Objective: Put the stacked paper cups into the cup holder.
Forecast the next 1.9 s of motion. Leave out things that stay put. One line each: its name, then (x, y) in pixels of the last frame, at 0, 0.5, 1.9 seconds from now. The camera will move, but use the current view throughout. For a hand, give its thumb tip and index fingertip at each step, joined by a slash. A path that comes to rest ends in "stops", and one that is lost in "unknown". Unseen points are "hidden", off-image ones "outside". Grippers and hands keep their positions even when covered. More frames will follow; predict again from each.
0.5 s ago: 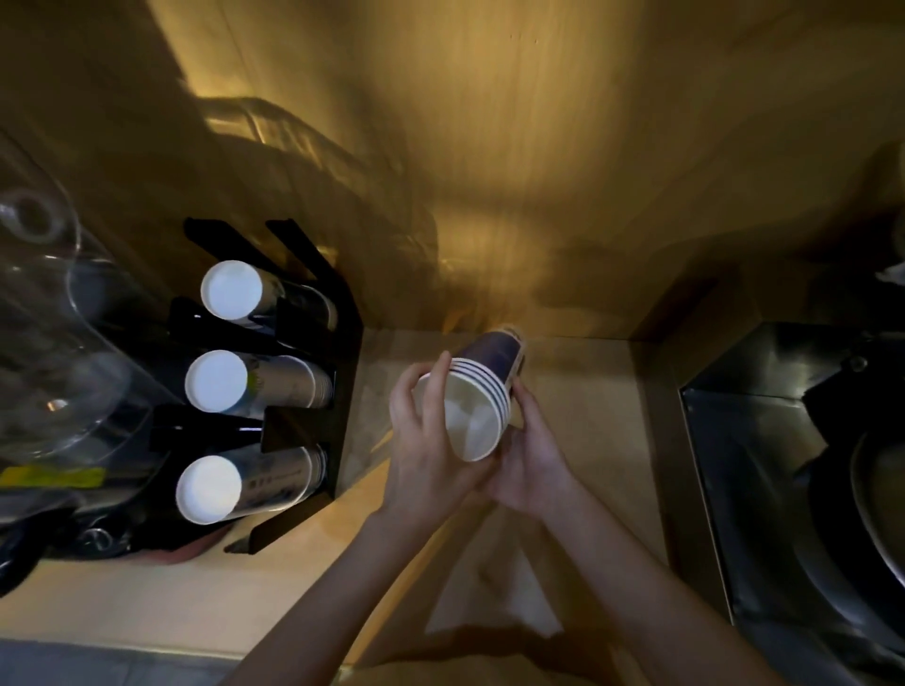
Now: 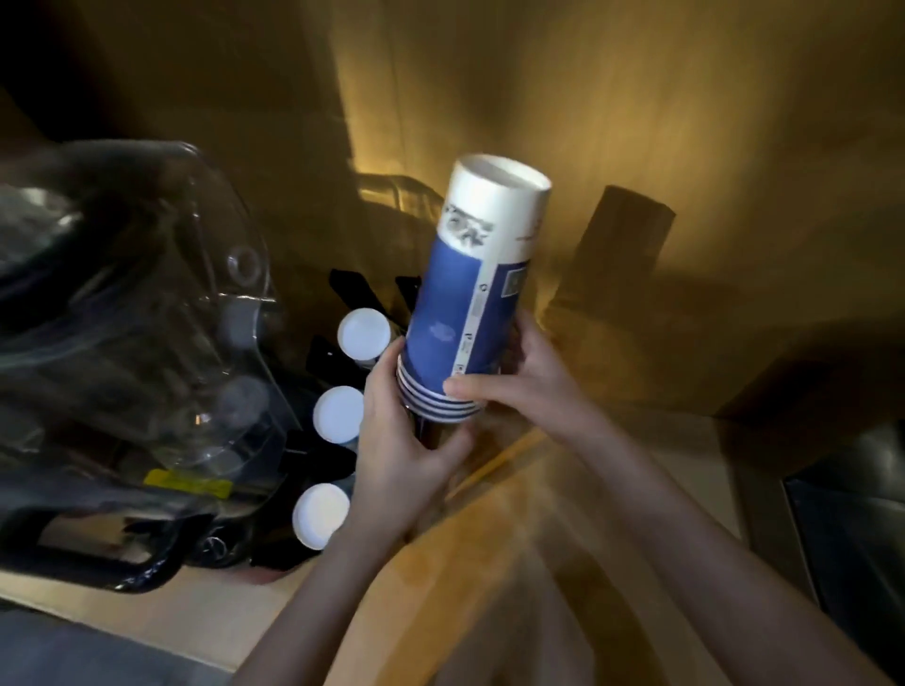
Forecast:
stack of blue and white paper cups: (472, 290) (319, 259) (381, 324)
left hand: (483, 418)/(419, 335) (324, 257)/(237, 185) (393, 302)/(355, 248)
right hand: (445, 393)/(468, 306) (333, 343)/(359, 252) (505, 279)/(487, 271)

